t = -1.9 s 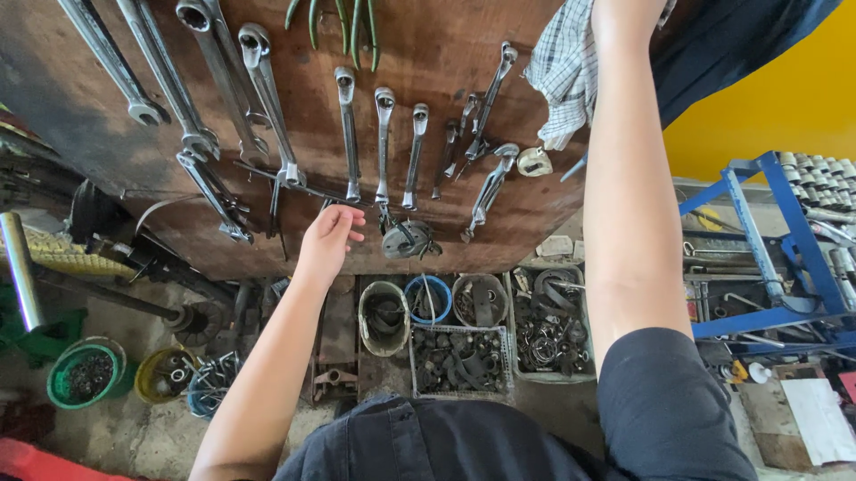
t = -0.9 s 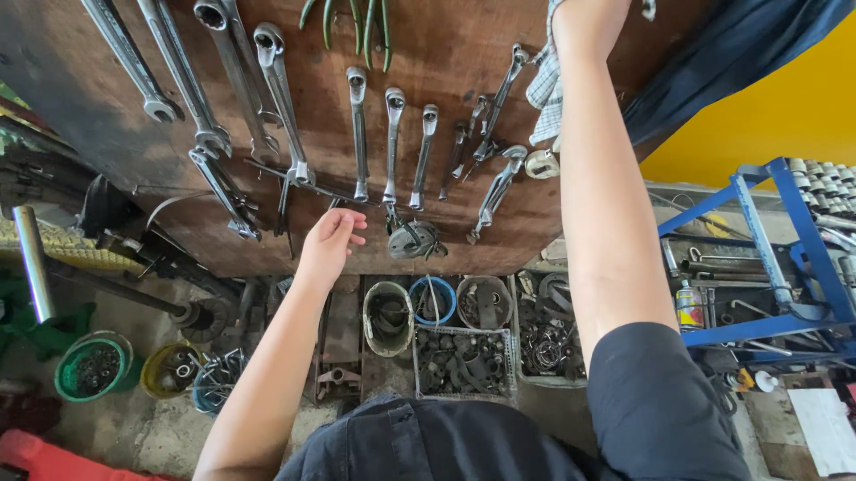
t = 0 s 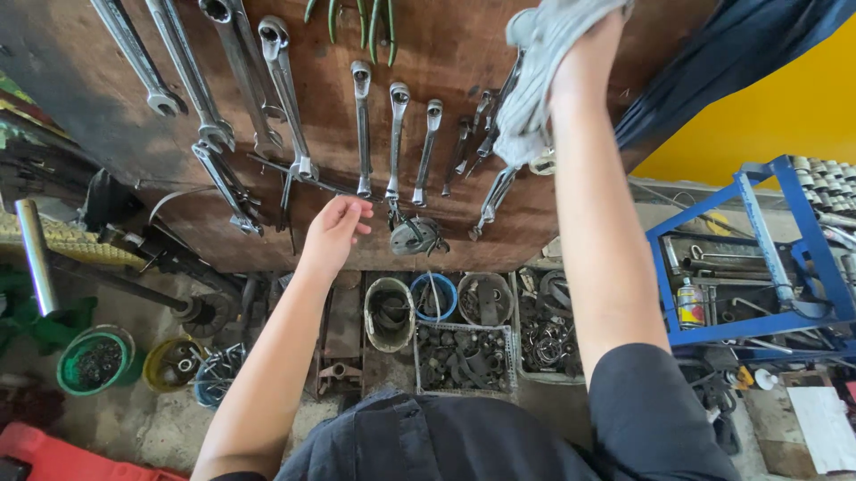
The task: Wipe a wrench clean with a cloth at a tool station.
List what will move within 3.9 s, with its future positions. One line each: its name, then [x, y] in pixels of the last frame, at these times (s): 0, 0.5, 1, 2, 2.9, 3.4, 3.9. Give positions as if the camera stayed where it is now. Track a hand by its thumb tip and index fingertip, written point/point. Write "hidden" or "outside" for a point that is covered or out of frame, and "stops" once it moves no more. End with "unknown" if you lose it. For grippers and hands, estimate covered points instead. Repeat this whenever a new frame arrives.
white checked cloth: [538, 73] [392, 280] [425, 257] [411, 265] [397, 273] [400, 276] [414, 251]
small silver combination wrench: hidden [382, 201] [400, 229] hidden hidden hidden [388, 237]
left hand: [356, 204]/[368, 206] [391, 195]/[398, 188] [394, 235]/[398, 234] [391, 255]/[396, 250] [381, 253]/[385, 250] [382, 250]/[387, 251] [377, 244]/[382, 247]
right hand: outside [379, 258]/[386, 240] [419, 223]/[415, 222] [405, 247]/[400, 235] [391, 246]/[390, 232] [409, 224]/[395, 228] [409, 231]/[397, 222]

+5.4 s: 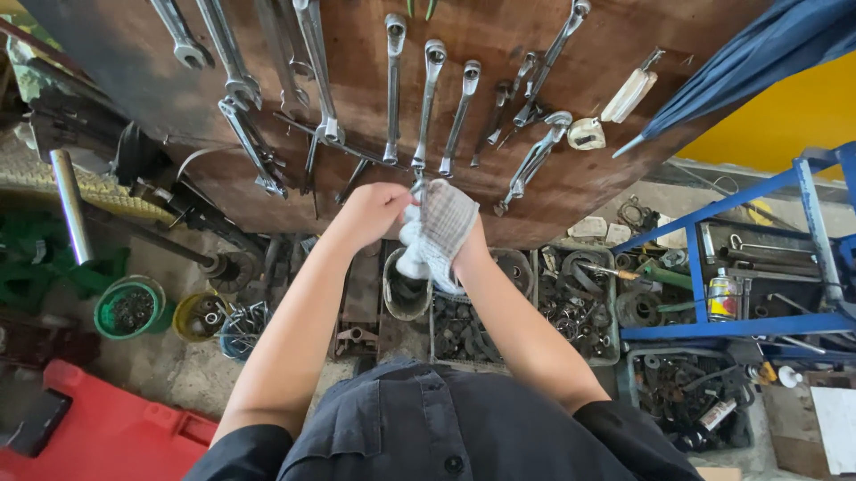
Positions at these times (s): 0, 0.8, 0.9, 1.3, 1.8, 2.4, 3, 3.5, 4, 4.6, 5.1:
white checked cloth: [436, 230] [417, 247] [417, 247] [431, 229] [418, 269] [427, 224] [442, 218] [447, 209] [442, 248] [421, 257] [452, 232]
small silver combination wrench: [415, 191] [408, 192] [407, 192] [403, 192] [400, 192] [398, 191] [400, 179] [417, 188] [411, 208] [394, 208] [423, 223]
left hand: [409, 201]/[413, 208] [413, 195]/[402, 193] [406, 195]/[397, 193] [385, 178]/[380, 176] [410, 216]/[412, 206] [378, 171]/[371, 170] [368, 160]/[363, 169] [383, 183]/[376, 193] [378, 192]/[369, 203] [371, 174]/[367, 181] [401, 233]/[397, 240]
right hand: [448, 193]/[438, 192] [411, 214]/[407, 204] [407, 216]/[405, 206] [425, 217]/[417, 203] [418, 216]/[405, 211] [420, 219]/[418, 203] [434, 195]/[434, 185] [458, 180]/[457, 176] [452, 216]/[450, 204] [435, 239]/[433, 225] [474, 196]/[469, 193]

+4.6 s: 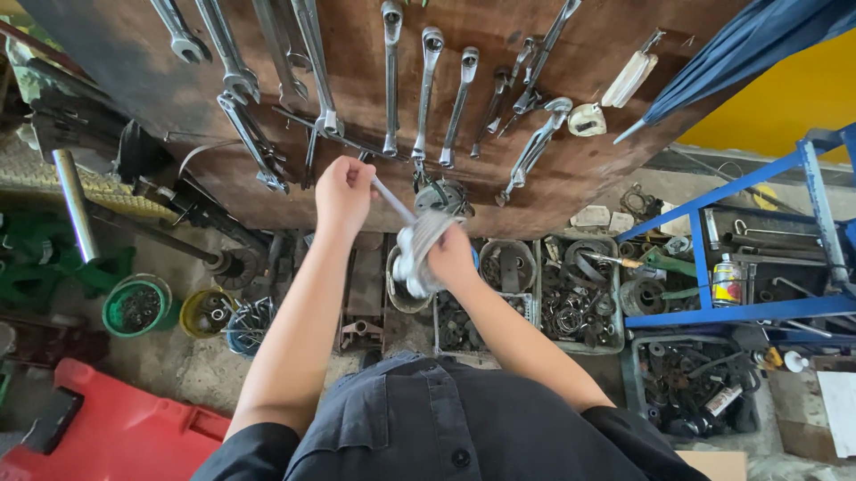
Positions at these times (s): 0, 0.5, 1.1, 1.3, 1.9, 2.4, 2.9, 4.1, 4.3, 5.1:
white checked cloth: [421, 250] [452, 224] [441, 248] [445, 236] [414, 245] [437, 232] [415, 221] [442, 240] [444, 237] [611, 77]
small silver combination wrench: [393, 200] [423, 216] [406, 201] [416, 204] [430, 208] [443, 211] [442, 203] [452, 211] [439, 209] [383, 220]
left hand: [370, 167]/[365, 174] [401, 225]/[398, 233] [374, 184]/[373, 190] [381, 198]/[381, 204] [401, 187]/[406, 185] [413, 257]/[421, 243] [339, 183]/[369, 189] [425, 228]/[430, 235] [429, 241]/[419, 242] [386, 238]/[393, 238]
right hand: [435, 231]/[433, 217] [474, 187]/[469, 184] [448, 229]/[442, 209] [469, 211]/[464, 201] [420, 221]/[407, 214] [466, 191]/[445, 187] [469, 195]/[458, 200] [446, 213]/[436, 214] [434, 220]/[427, 216] outside/[673, 16]

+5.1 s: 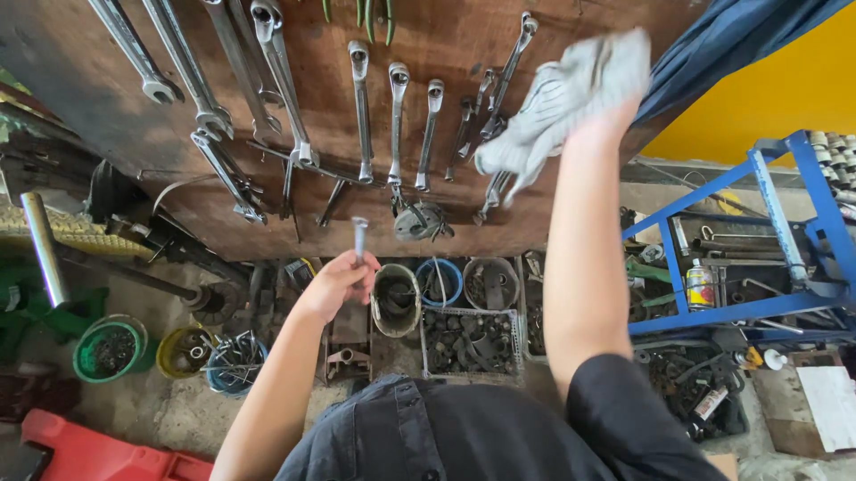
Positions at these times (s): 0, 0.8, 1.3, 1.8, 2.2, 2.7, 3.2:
white checked cloth: [562, 104] [538, 79] [464, 170] [401, 286] [422, 242] [421, 239] [428, 240]
small silver combination wrench: [360, 247] [357, 249] [334, 213] [363, 208] [378, 232] [379, 239] [364, 224]
silver combination wrench: hidden hidden [472, 69] [377, 206] [395, 230] [393, 236] [400, 262]
left hand: [364, 265]/[371, 265] [359, 276]/[369, 274] [371, 229]/[374, 226] [376, 221]/[378, 225] [385, 248]/[382, 251] [387, 252]/[383, 257] [359, 234]/[379, 242]
right hand: [637, 34]/[609, 50] outside [474, 124]/[460, 135] [394, 252]/[387, 245] [427, 212]/[419, 207] [419, 211]/[416, 206] [432, 212]/[429, 204]

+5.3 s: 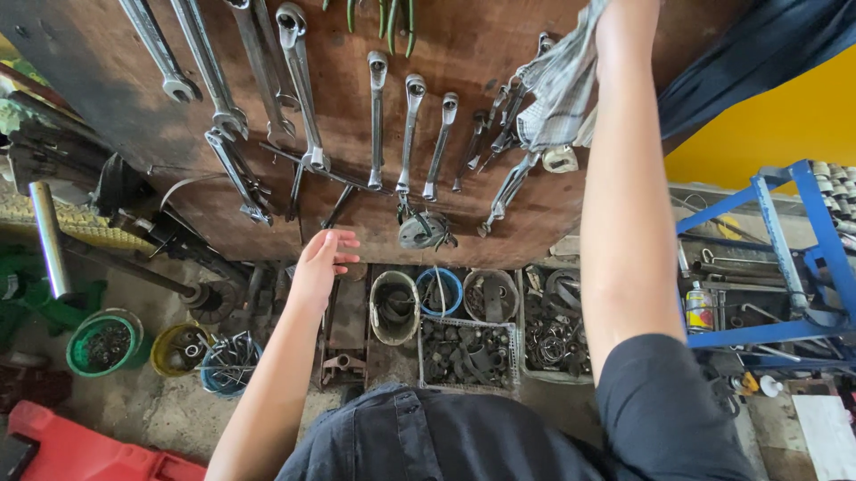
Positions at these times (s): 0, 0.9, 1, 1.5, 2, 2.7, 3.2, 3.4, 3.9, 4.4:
white checked cloth: [559, 91] [438, 252] [430, 254] [422, 249] [430, 263] [430, 256] [414, 239] [427, 243] [415, 248] [414, 254]
silver combination wrench: hidden [390, 228] [392, 242] [395, 247] [390, 242] [389, 236] [412, 239] [417, 239] [416, 231] [418, 226]
left hand: [331, 234]/[351, 237] [371, 244]/[374, 252] [372, 250]/[373, 255] [386, 258]/[389, 251] [361, 249]/[366, 248] [368, 246]/[375, 246] [397, 259]/[401, 272] [396, 251]/[401, 264] [400, 251]/[403, 259] [398, 247]/[402, 256]
right hand: outside [445, 223]/[438, 217] [431, 224]/[422, 217] [432, 215]/[423, 207] [420, 235]/[416, 233] [435, 205]/[422, 218] [439, 214]/[428, 211] [448, 208]/[437, 206] [420, 218]/[409, 221] [419, 219]/[411, 218]

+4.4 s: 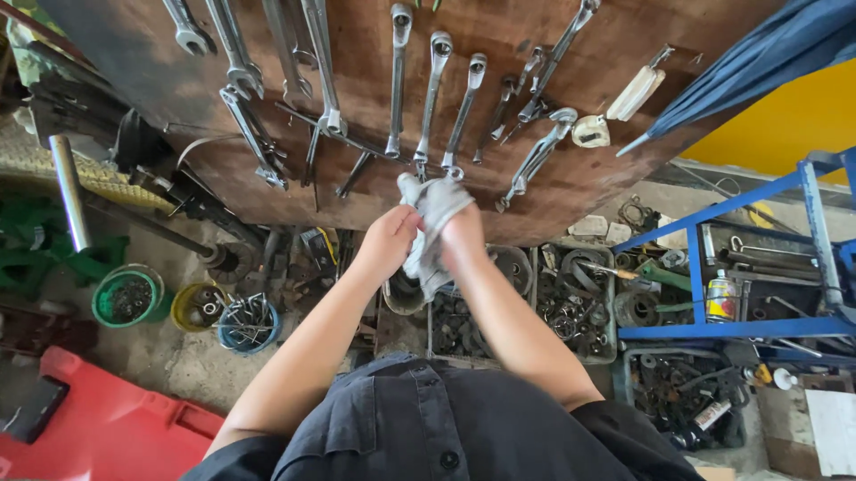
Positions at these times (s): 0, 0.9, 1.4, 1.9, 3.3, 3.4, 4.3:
white checked cloth: [433, 227] [416, 250] [411, 248] [418, 237] [426, 236] [425, 238] [416, 250]
silver combination wrench: [439, 198] [431, 174] [394, 193] [384, 191] [383, 186] [382, 186] [382, 193]
left hand: [418, 219]/[421, 229] [406, 230]/[417, 239] [395, 186]/[400, 188] [372, 176]/[377, 177] [381, 180]/[389, 173] [378, 179]/[383, 173] [377, 181]/[382, 176]
right hand: [440, 191]/[432, 190] [415, 206]/[409, 218] [397, 231]/[398, 238] [406, 226]/[411, 228] [416, 212]/[413, 216] [419, 211]/[415, 213] [407, 236]/[406, 229]

